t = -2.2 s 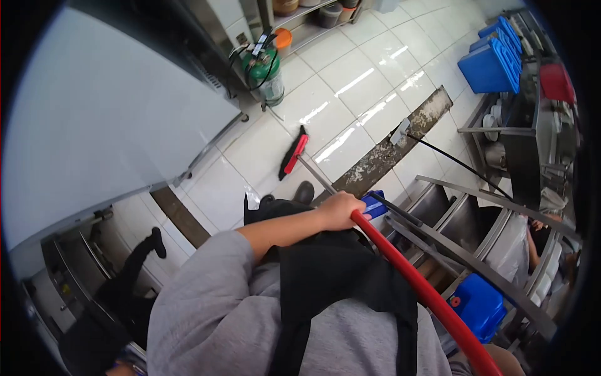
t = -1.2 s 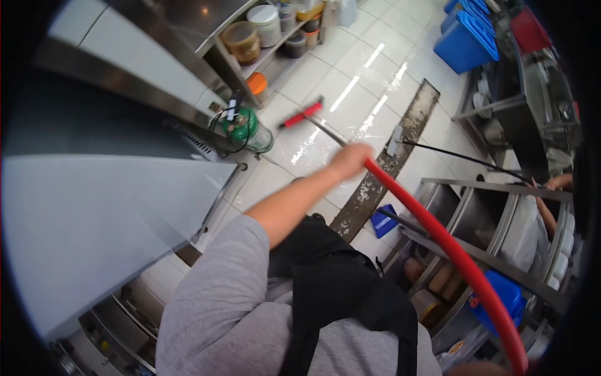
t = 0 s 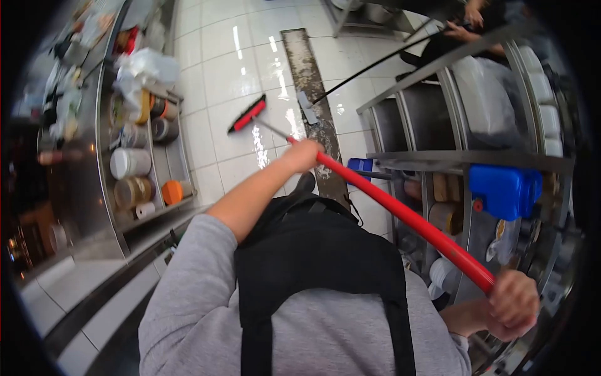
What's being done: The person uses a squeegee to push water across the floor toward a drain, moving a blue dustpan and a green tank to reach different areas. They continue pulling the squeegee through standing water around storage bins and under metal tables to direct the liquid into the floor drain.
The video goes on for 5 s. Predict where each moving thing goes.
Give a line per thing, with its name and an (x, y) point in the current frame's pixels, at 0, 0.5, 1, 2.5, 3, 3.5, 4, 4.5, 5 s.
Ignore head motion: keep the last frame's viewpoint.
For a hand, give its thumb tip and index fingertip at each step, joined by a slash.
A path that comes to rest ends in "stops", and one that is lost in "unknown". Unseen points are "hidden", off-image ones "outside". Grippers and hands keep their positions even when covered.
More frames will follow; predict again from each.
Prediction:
red-handled squeegee broom: (321, 158) (431, 180) (360, 273) (235, 133) (245, 70) (254, 45) (222, 71) (239, 48) (239, 44)
blue long-handled dustpan: (360, 169) (360, 169) (360, 169) (317, 82) (312, 92) (310, 91) (309, 91) (309, 92) (314, 96)
left hand: (328, 158)/(314, 156) (432, 238)/(428, 227) (388, 185)/(396, 167) (303, 45)/(306, 44) (311, 51)/(314, 51) (307, 49)/(311, 49) (305, 48)/(309, 47) (307, 52)/(311, 52) (304, 54)/(309, 54)
right hand: (527, 318)/(506, 325) (537, 279)/(554, 266) (356, 371)/(370, 367) (168, 122)/(182, 136) (196, 54)/(211, 68) (197, 28)/(215, 41) (161, 57)/(168, 67) (170, 31)/(188, 43) (179, 30)/(188, 45)

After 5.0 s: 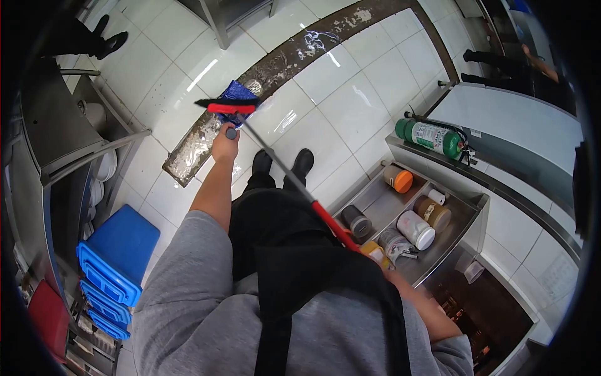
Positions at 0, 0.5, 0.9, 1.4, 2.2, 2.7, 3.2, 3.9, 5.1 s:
red-handled squeegee broom: (316, 205) (324, 192) (314, 214) (314, 216) (337, 216) (437, 153) (495, 95) (458, 125) (419, 180)
blue long-handled dustpan: (237, 100) (236, 108) (239, 101) (245, 96) (257, 77) outside outside hidden (224, 118)
left hand: (238, 129)/(233, 124) (228, 135)/(224, 131) (242, 141)/(235, 137) (252, 135)/(244, 134) (289, 114)/(282, 109) outside outside outside (214, 131)/(208, 134)
right hand: (371, 276)/(371, 253) (375, 273)/(377, 247) (375, 284)/(371, 263) (367, 289)/(362, 268) (381, 303)/(375, 274) (439, 260)/(443, 228) (502, 173)/(497, 153) (449, 191)/(457, 173) (407, 231)/(415, 216)

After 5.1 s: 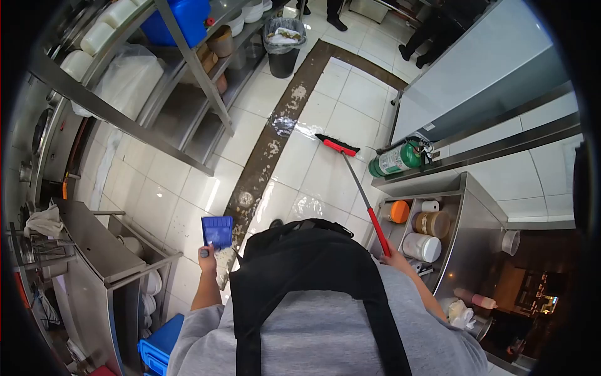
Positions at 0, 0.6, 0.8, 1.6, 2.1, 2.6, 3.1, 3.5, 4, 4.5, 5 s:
red-handled squeegee broom: (371, 211) (385, 215) (383, 189) (382, 141) (379, 219) (379, 146) (357, 139) (343, 157) (341, 143) (282, 194) (275, 226)
blue long-handled dustpan: (217, 232) (270, 197) (284, 190) (258, 210) (251, 202) (274, 181) (286, 194) (296, 203) (294, 207) stops
left hand: (212, 242)/(209, 245) (257, 222)/(255, 225) (271, 214)/(270, 216) (253, 240)/(252, 242) (248, 225)/(246, 227) (264, 222)/(261, 223) (300, 215)/(293, 212) (312, 209)/(308, 204) (315, 206)/(302, 189) (341, 179)/(333, 178) (300, 211)/(290, 219)
right hand: (380, 257)/(385, 241) (403, 253)/(404, 234) (401, 233)/(403, 213) (394, 173)/(393, 157) (409, 273)/(410, 259) (392, 183)/(393, 175) (402, 173)/(399, 163) (415, 189)/(407, 184) (478, 133)/(472, 148) unknown

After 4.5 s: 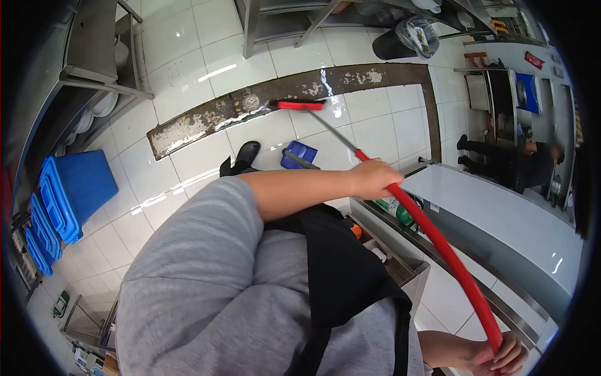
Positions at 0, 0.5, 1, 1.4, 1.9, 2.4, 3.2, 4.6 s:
red-handled squeegee broom: (362, 157) (325, 177) (340, 188) (332, 191) (308, 201) (293, 192) (301, 189) (133, 161)
left hand: (394, 192)/(389, 183) (330, 174)/(313, 172) (339, 182)/(322, 180) (334, 186)/(316, 183) (313, 199)/(294, 192) (301, 175)/(285, 175) (310, 172)/(293, 172) (139, 149)/(132, 151)

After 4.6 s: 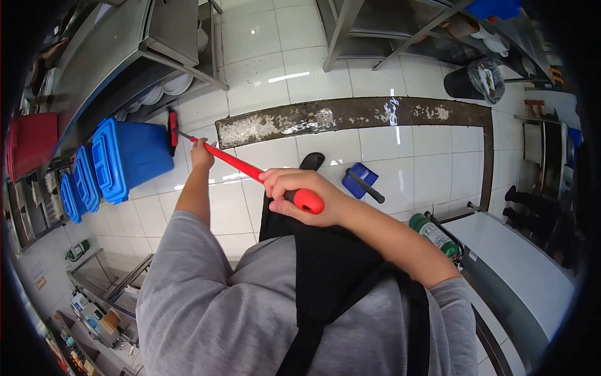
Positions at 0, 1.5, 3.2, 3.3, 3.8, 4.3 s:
red-handled squeegee broom: (216, 152) outside (286, 10) (297, 35) outside outside
left hand: (215, 138)/(207, 139) (331, 32)/(322, 26) (382, 71)/(356, 70) (385, 85)/(363, 84) (380, 40)/(366, 31) (331, 26)/(323, 21)
right hand: (283, 201)/(291, 197) (357, 59)/(360, 58) unknown

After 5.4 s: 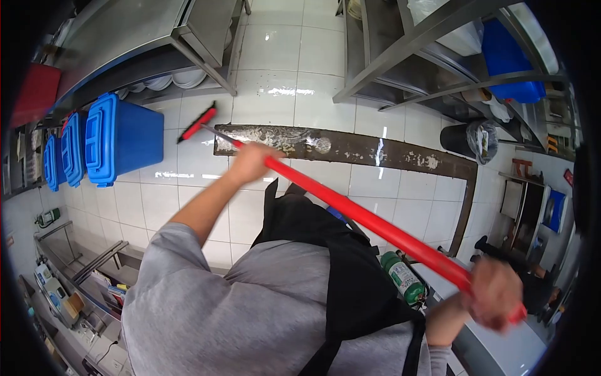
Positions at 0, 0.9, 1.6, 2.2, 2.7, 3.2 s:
red-handled squeegee broom: (270, 162) (149, 214) (210, 241) (219, 250) (299, 224) (405, 253)
left hand: (274, 160)/(276, 157) (176, 192)/(173, 194) (290, 234)/(281, 228) (255, 227)/(247, 236) (348, 252)/(343, 240) (398, 299)/(403, 289)
right hand: (489, 327)/(484, 320) (272, 274)/(290, 271) unknown

